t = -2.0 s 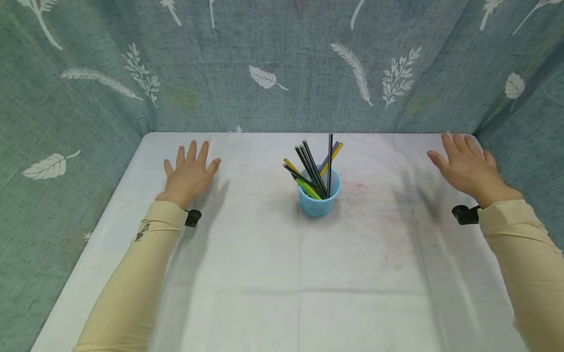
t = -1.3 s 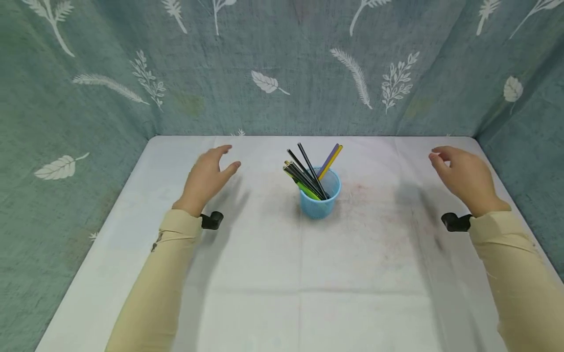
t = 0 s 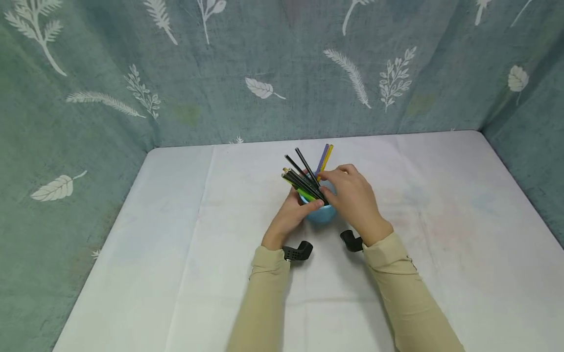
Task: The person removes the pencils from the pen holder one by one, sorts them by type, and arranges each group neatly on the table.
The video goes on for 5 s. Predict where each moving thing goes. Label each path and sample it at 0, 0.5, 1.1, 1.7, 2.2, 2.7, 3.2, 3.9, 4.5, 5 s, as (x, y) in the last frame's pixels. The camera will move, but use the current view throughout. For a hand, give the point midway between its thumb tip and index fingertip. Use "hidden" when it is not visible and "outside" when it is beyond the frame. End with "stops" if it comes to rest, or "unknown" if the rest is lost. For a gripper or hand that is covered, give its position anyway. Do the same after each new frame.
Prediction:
black striped pencil: (310, 175) (312, 181) (319, 172) (346, 154) (371, 149) (382, 152) (382, 156) (379, 165) (370, 178) (367, 188)
right hand: (308, 183) (304, 191) (310, 181) (330, 164) (356, 153) (366, 154) (369, 159) (367, 163) (358, 172) (355, 179)

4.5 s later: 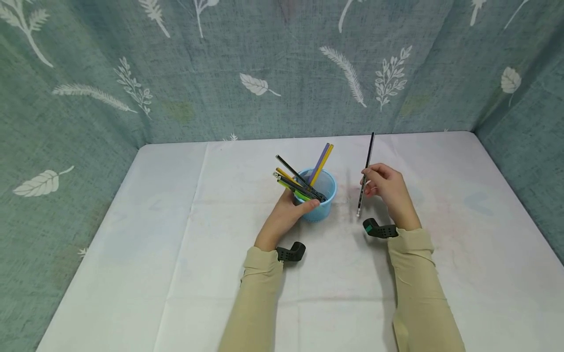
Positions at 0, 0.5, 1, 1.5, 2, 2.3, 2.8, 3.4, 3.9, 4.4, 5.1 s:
black striped pencil: (365, 176) (362, 186) (362, 193) (362, 195) stops
right hand: (353, 171) (350, 178) (347, 185) (349, 183) (350, 183) (349, 183) (348, 181) (337, 172) (315, 172) (304, 182) (304, 183)

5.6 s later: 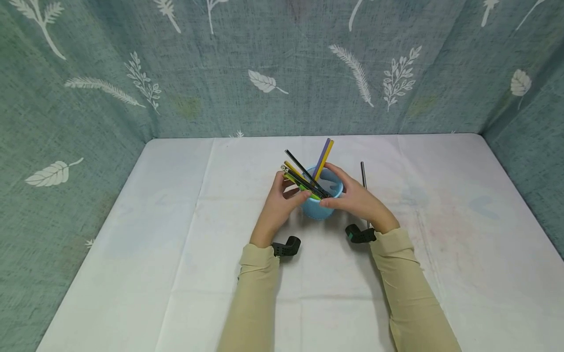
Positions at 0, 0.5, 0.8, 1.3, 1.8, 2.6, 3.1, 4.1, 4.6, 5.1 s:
neon yellow-green pencil: hidden hidden hidden (304, 180) (299, 178) (281, 169) (253, 167) (248, 171) (249, 175) (267, 181)
left hand: (294, 182) (292, 181) (291, 181) (288, 180) (285, 178) (265, 163) (233, 161) (224, 163) (229, 162) (252, 165)

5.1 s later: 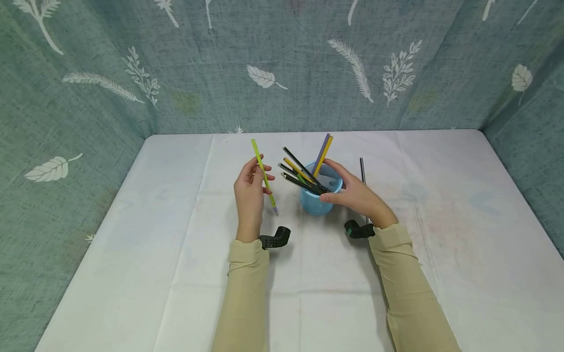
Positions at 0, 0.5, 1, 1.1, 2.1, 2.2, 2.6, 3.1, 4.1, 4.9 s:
neon yellow-green pencil: (265, 177) (269, 180) (271, 183) (271, 183) (276, 192) stops
left hand: (251, 161) (259, 165) (261, 171) (263, 173) (269, 186) (269, 187) (270, 187) (276, 186) (298, 184) (309, 182)

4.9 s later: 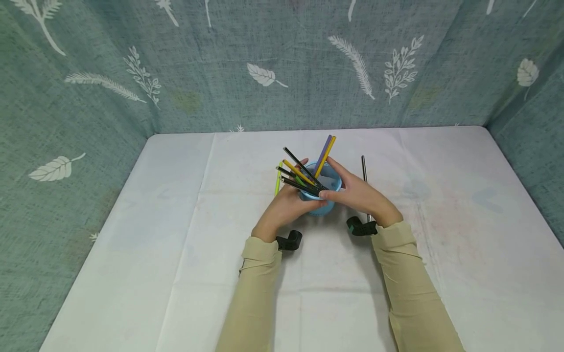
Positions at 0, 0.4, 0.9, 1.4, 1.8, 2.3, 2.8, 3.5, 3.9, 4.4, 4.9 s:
black striped pencil: (307, 172) (307, 172) (307, 172) (307, 172) (307, 172) (307, 172) (311, 183) (325, 160) (344, 148) (362, 140) (374, 137)
right hand: (312, 172) (315, 172) (321, 170) (318, 162) (306, 169) (300, 178) (300, 185) (312, 166) (329, 153) (343, 144) (355, 140)

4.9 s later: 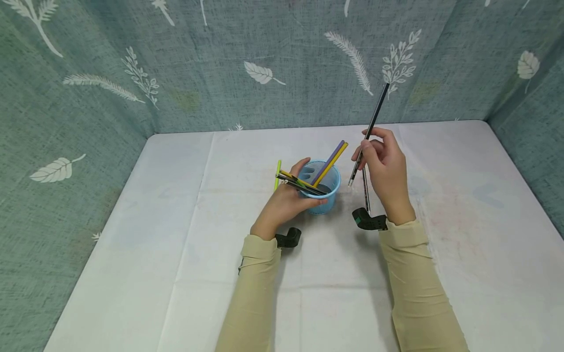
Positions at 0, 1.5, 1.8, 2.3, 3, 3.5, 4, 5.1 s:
black striped pencil: (369, 134) (375, 164) (376, 165) (375, 172) (373, 182) stops
right hand: (351, 138) (361, 158) (362, 161) (362, 168) (360, 177) (361, 177) (361, 172) (325, 164)

